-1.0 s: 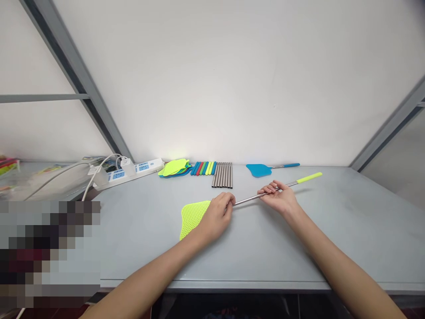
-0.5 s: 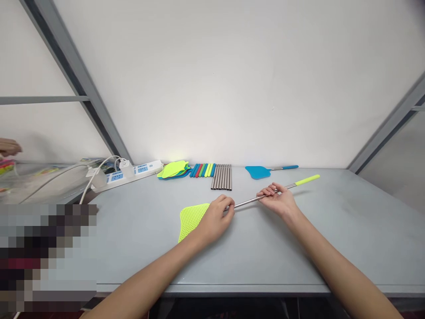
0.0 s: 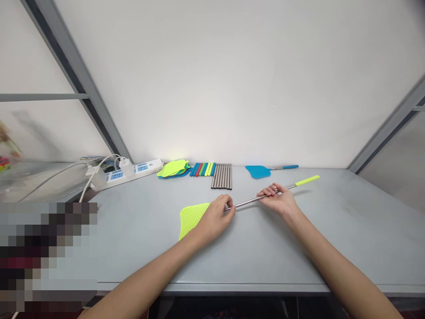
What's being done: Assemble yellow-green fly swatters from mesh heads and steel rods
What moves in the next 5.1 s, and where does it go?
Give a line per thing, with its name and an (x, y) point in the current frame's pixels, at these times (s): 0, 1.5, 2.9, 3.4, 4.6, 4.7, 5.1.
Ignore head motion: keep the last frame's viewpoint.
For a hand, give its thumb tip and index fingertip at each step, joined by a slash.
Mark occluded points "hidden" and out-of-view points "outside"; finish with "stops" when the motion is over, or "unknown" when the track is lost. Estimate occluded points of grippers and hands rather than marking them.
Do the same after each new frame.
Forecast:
yellow-green fly swatter with steel rod: (246, 203) (249, 201) (243, 205) (244, 204) (250, 195) (250, 195) (250, 199)
right hand: (271, 185)/(277, 191) (272, 190)/(277, 195) (268, 191)/(273, 196) (269, 191)/(274, 195) (280, 169)/(281, 177) (282, 168)/(283, 180) (281, 169)/(285, 186)

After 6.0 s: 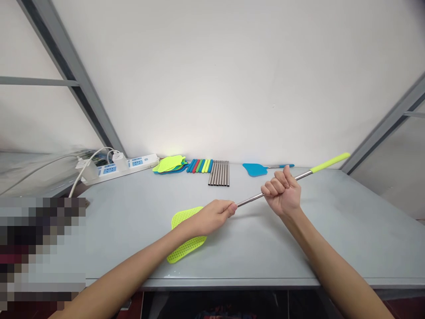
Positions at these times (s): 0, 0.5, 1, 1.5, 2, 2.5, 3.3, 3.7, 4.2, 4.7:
yellow-green fly swatter with steel rod: (251, 199) (249, 204) (246, 198) (240, 198) (237, 199) stops
left hand: (238, 204)/(227, 217) (242, 206)/(231, 222) (234, 201)/(222, 212) (229, 201)/(222, 211) (227, 201)/(219, 211) (227, 204)/(220, 212) (227, 201)/(218, 208) (227, 203)/(220, 210) stops
right hand: (286, 168)/(286, 187) (280, 171)/(282, 191) (271, 174)/(275, 191) (261, 181)/(266, 191) (264, 185)/(269, 189) (270, 185)/(273, 188) (270, 187)/(276, 191) stops

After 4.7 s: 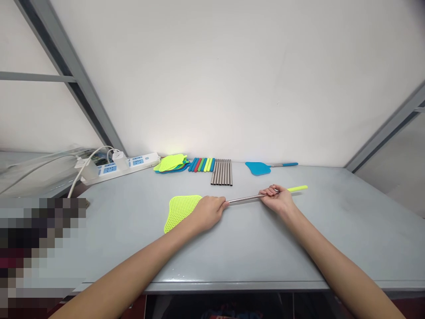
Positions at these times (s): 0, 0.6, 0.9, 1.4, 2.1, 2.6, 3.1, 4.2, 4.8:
right hand: (272, 188)/(278, 191) (270, 188)/(277, 191) (272, 189)/(278, 196) (273, 187)/(278, 198) (271, 188)/(277, 200) (270, 188)/(276, 199) stops

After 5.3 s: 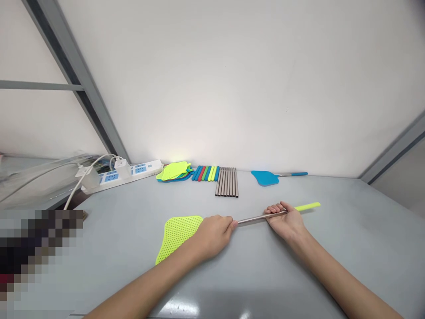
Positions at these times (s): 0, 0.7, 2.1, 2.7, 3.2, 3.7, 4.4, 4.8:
yellow-green fly swatter with steel rod: (244, 221) (241, 211) (253, 212) (250, 208) (258, 187) (242, 179) (248, 183) (250, 183)
left hand: (236, 221)/(229, 234) (228, 212)/(225, 224) (229, 213)/(226, 223) (234, 208)/(230, 215) (241, 185)/(234, 196) (228, 178)/(220, 192) (233, 185)/(228, 199) (233, 183)/(230, 196)
right hand: (278, 203)/(286, 211) (256, 201)/(245, 208) (249, 202)/(237, 218) (252, 201)/(243, 215) (261, 181)/(251, 196) (241, 175)/(240, 195) (239, 182)/(246, 199) (238, 179)/(239, 201)

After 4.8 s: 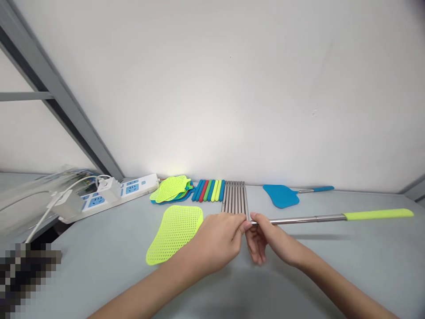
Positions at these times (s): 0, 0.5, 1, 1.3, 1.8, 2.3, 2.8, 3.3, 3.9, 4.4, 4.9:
yellow-green fly swatter with steel rod: (270, 222) (241, 210) (252, 204) (253, 208) (254, 213) (259, 216) (260, 227) (253, 218) (257, 204) (274, 200) (287, 189)
left hand: (246, 223)/(242, 239) (238, 212)/(228, 220) (234, 203)/(231, 209) (236, 207)/(231, 213) (238, 211)/(236, 222) (239, 213)/(237, 226) (241, 223)/(236, 242) (244, 219)/(246, 226) (248, 211)/(254, 220) (193, 196)/(208, 189) (182, 190)/(197, 184)
right hand: (252, 213)/(255, 250) (270, 204)/(274, 202) (287, 204)/(300, 207) (288, 205)/(301, 212) (288, 206)/(299, 214) (295, 200)/(304, 216) (295, 205)/(303, 225) (284, 209)/(295, 218) (291, 204)/(303, 211) (302, 196)/(313, 204) (317, 191)/(328, 195)

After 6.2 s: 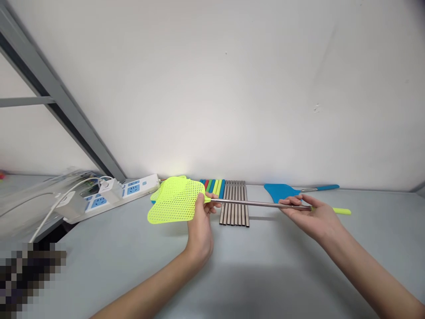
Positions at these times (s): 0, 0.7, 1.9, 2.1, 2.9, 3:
yellow-green fly swatter with steel rod: (252, 204) (249, 216) (251, 224) (251, 225) (254, 227) (258, 225)
left hand: (203, 193)/(211, 198) (200, 206)/(215, 203) (205, 218)/(220, 215) (204, 218)/(220, 215) (208, 222)/(224, 221) (208, 219)/(225, 219)
right hand: (299, 199)/(307, 201) (298, 206)/(312, 218) (301, 208)/(313, 223) (301, 209)/(313, 224) (302, 207)/(316, 225) (303, 206)/(317, 224)

